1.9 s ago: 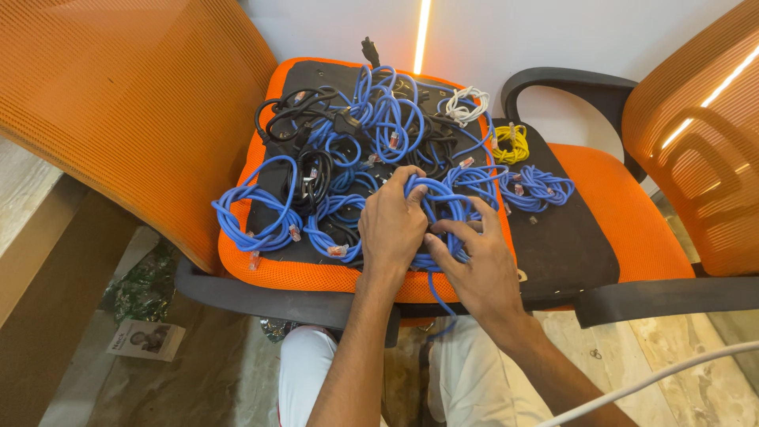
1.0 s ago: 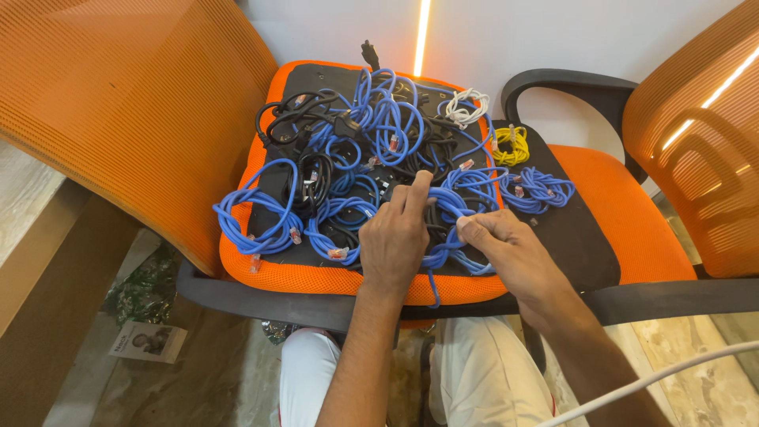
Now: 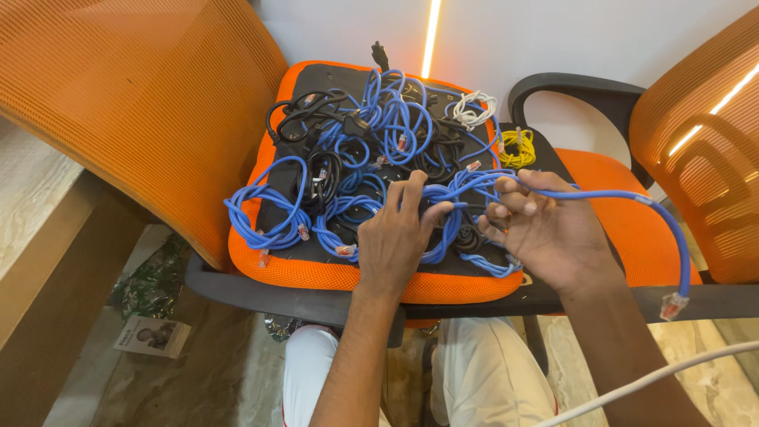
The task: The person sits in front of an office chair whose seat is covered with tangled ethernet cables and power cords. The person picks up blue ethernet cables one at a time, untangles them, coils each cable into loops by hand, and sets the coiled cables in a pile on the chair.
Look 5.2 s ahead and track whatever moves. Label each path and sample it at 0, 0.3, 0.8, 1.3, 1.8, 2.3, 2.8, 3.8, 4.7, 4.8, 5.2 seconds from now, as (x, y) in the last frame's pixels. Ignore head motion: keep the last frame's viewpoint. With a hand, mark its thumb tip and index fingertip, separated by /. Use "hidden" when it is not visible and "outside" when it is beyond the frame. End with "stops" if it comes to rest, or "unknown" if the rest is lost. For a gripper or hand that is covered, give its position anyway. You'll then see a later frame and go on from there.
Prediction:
blue ethernet cable coil: (434, 223) (442, 229) (463, 243) (471, 244) (472, 213) (470, 204) (464, 215) (417, 213) (429, 201) (430, 199) (441, 221)
left hand: (446, 204)/(420, 176) (452, 199)/(430, 191) (454, 208)/(437, 212) (464, 188)/(452, 226) (477, 177)/(464, 160) (441, 141)/(454, 162) (426, 153)/(439, 192) (372, 168)/(388, 197) (405, 172)/(398, 157) (402, 169)/(404, 149) (461, 179)/(434, 200)
right hand: (528, 168)/(513, 183) (550, 164)/(505, 189) (485, 186)/(483, 185) (481, 179)/(465, 194) (494, 177)/(477, 161) (478, 214)/(474, 191) (489, 234)/(477, 200) (440, 234)/(432, 231) (507, 185)/(501, 201) (503, 184)/(497, 198) (495, 195)/(483, 208)

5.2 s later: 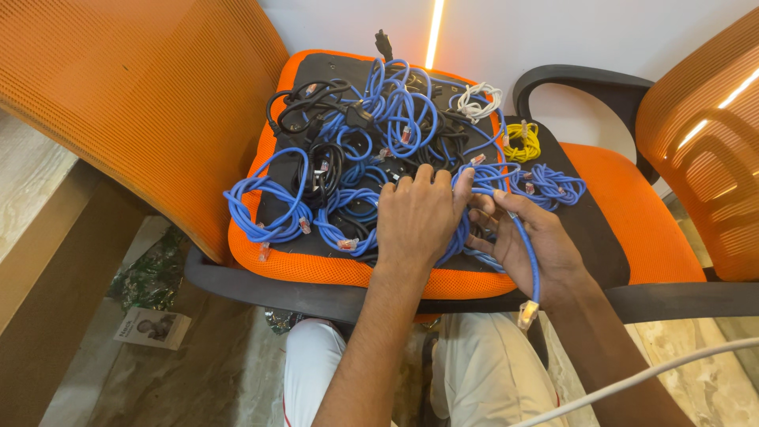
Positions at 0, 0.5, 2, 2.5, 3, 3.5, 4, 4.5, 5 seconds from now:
blue ethernet cable coil: (448, 216) (450, 236) (445, 240) (442, 244) (447, 250) (492, 262) (475, 240) (455, 234) (487, 241)
left hand: (470, 174)/(441, 195) (446, 164)/(437, 198) (426, 160)/(433, 192) (416, 169)/(425, 203) (423, 184)/(432, 209) (530, 215)/(483, 232) (476, 176)/(468, 188) (434, 160)/(434, 180) (471, 175)/(467, 187)
right hand: (504, 192)/(491, 204) (476, 206)/(465, 176) (458, 236)/(469, 196) (443, 231)/(444, 217) (518, 183)/(491, 212) (524, 187)/(507, 202) (526, 184)/(492, 191) (481, 223)/(463, 220) (512, 259)/(495, 248)

